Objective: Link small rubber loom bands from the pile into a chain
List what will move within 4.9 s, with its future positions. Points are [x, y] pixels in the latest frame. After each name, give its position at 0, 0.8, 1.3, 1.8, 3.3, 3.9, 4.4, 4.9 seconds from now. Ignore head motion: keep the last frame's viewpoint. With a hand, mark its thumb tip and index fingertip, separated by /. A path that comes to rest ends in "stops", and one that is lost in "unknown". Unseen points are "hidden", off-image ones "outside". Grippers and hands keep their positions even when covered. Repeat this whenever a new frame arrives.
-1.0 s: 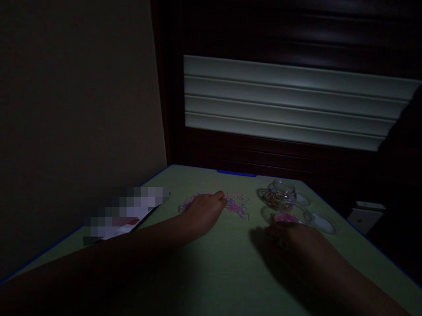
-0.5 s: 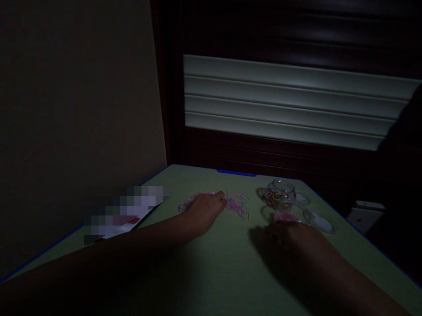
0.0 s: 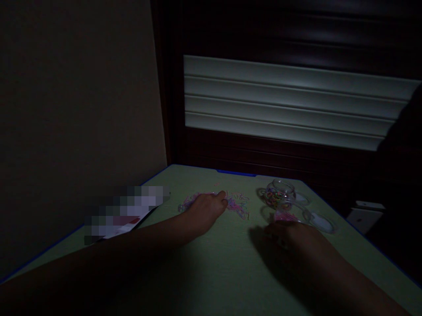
small pink loom band: hidden [250, 223] [254, 226] [257, 228] [274, 212] hidden hidden hidden
left hand: [216, 206]/[222, 207] [246, 226]/[248, 230] [248, 232]/[249, 235] [249, 235]/[250, 239] stops
right hand: [271, 239]/[271, 250] [273, 231]/[272, 240] [270, 231]/[270, 241] [273, 237]/[268, 244] [284, 221]/[284, 225] [311, 219]/[304, 220] [308, 219]/[297, 217] [277, 238]/[272, 247]

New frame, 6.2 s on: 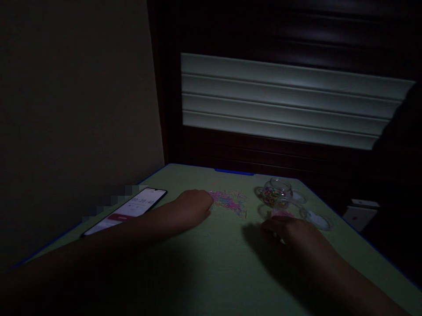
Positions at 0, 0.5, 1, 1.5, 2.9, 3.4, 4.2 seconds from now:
small pink loom band: hidden hidden [233, 197] [250, 219] [257, 221] [266, 213] hidden
left hand: [211, 210]/[206, 214] [209, 206]/[208, 213] [220, 210]/[228, 210] [241, 221]/[245, 222] [246, 228]/[249, 229] stops
right hand: [275, 235]/[270, 245] [274, 234]/[270, 244] [274, 234]/[269, 241] [271, 231]/[262, 231] [272, 230]/[263, 235] [278, 221]/[274, 225] [311, 219]/[301, 220]

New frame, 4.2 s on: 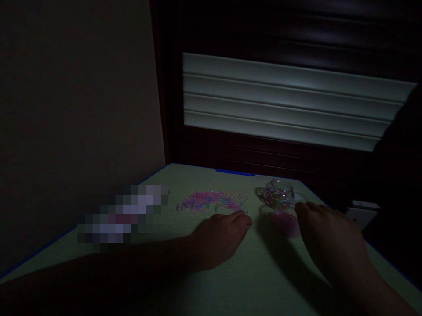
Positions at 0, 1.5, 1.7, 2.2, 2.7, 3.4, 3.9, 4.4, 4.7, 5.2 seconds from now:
small pink loom band: hidden hidden hidden hidden hidden hidden [241, 215] [251, 222] [252, 224] [254, 226]
left hand: [246, 228]/[250, 231] [228, 220]/[228, 224] [217, 209]/[213, 216] [200, 206]/[199, 213] [199, 205]/[201, 209] [202, 205]/[203, 210] [236, 222]/[238, 225] [248, 227]/[247, 229] [248, 230]/[247, 232] [248, 235]/[248, 235]
right hand: [314, 221]/[303, 222] [273, 236]/[266, 243] [274, 236]/[268, 244] [274, 237]/[269, 244] [274, 237]/[269, 245] [277, 238]/[270, 244] [278, 232]/[272, 240] [270, 230]/[265, 234] [266, 235]/[262, 239] [268, 237]/[263, 243]

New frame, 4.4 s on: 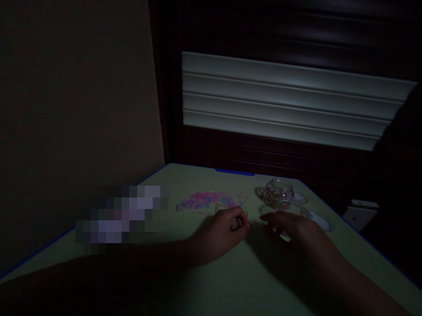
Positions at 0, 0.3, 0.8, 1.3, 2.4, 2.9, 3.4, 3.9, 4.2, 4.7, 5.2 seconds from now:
left hand: [249, 227]/[247, 229] [248, 230]/[248, 232] [249, 235]/[249, 235] [249, 236]/[249, 236] [248, 235]/[249, 237] [249, 236]/[249, 237] [250, 235]/[248, 238] [225, 223]/[227, 227] [199, 215]/[204, 217] [198, 212]/[200, 215] [202, 210]/[200, 216]
right hand: [271, 230]/[265, 235] [267, 235]/[263, 240] [269, 237]/[264, 243] [271, 237]/[266, 244] [305, 216]/[299, 217] [307, 218]/[297, 216] [279, 226]/[273, 230] [277, 233]/[272, 242] [277, 237]/[271, 244] stops

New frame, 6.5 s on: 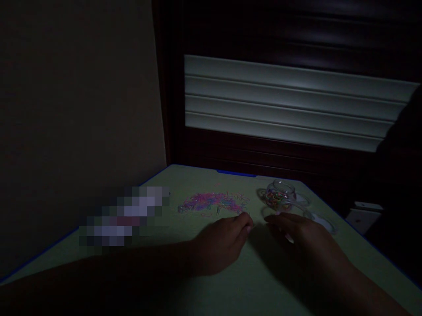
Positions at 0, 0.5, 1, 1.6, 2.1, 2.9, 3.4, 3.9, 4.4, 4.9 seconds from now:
small pink loom band: [255, 224] [255, 224] [258, 226] [265, 222] hidden hidden hidden hidden hidden hidden
left hand: [249, 229]/[250, 234] [249, 232]/[251, 235] [249, 232]/[252, 236] [250, 232]/[251, 235] [249, 232]/[250, 236] [249, 233]/[250, 238] [226, 214]/[224, 221] [201, 214]/[204, 216] [207, 209]/[205, 216] [211, 212]/[212, 218]
right hand: [277, 229]/[267, 231] [274, 235]/[259, 233] [274, 237]/[268, 245] [278, 230]/[272, 236] [308, 219]/[301, 220] [292, 223]/[285, 220] [277, 237]/[272, 243] [278, 238]/[270, 243] [277, 237]/[269, 243] [279, 235]/[270, 240]

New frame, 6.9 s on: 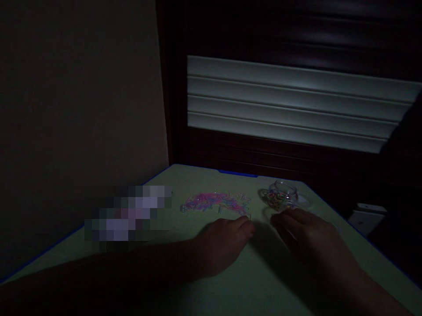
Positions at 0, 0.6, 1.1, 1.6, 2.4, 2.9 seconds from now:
left hand: [248, 236]/[249, 238] [246, 236]/[247, 239] [245, 236]/[248, 239] [247, 235]/[248, 239] [220, 207]/[217, 216] [219, 210]/[219, 216]
right hand: [282, 227]/[275, 229] [311, 222]/[301, 219] [308, 222]/[296, 214] [280, 236]/[274, 246] [278, 239]/[276, 249] [278, 240]/[275, 248]

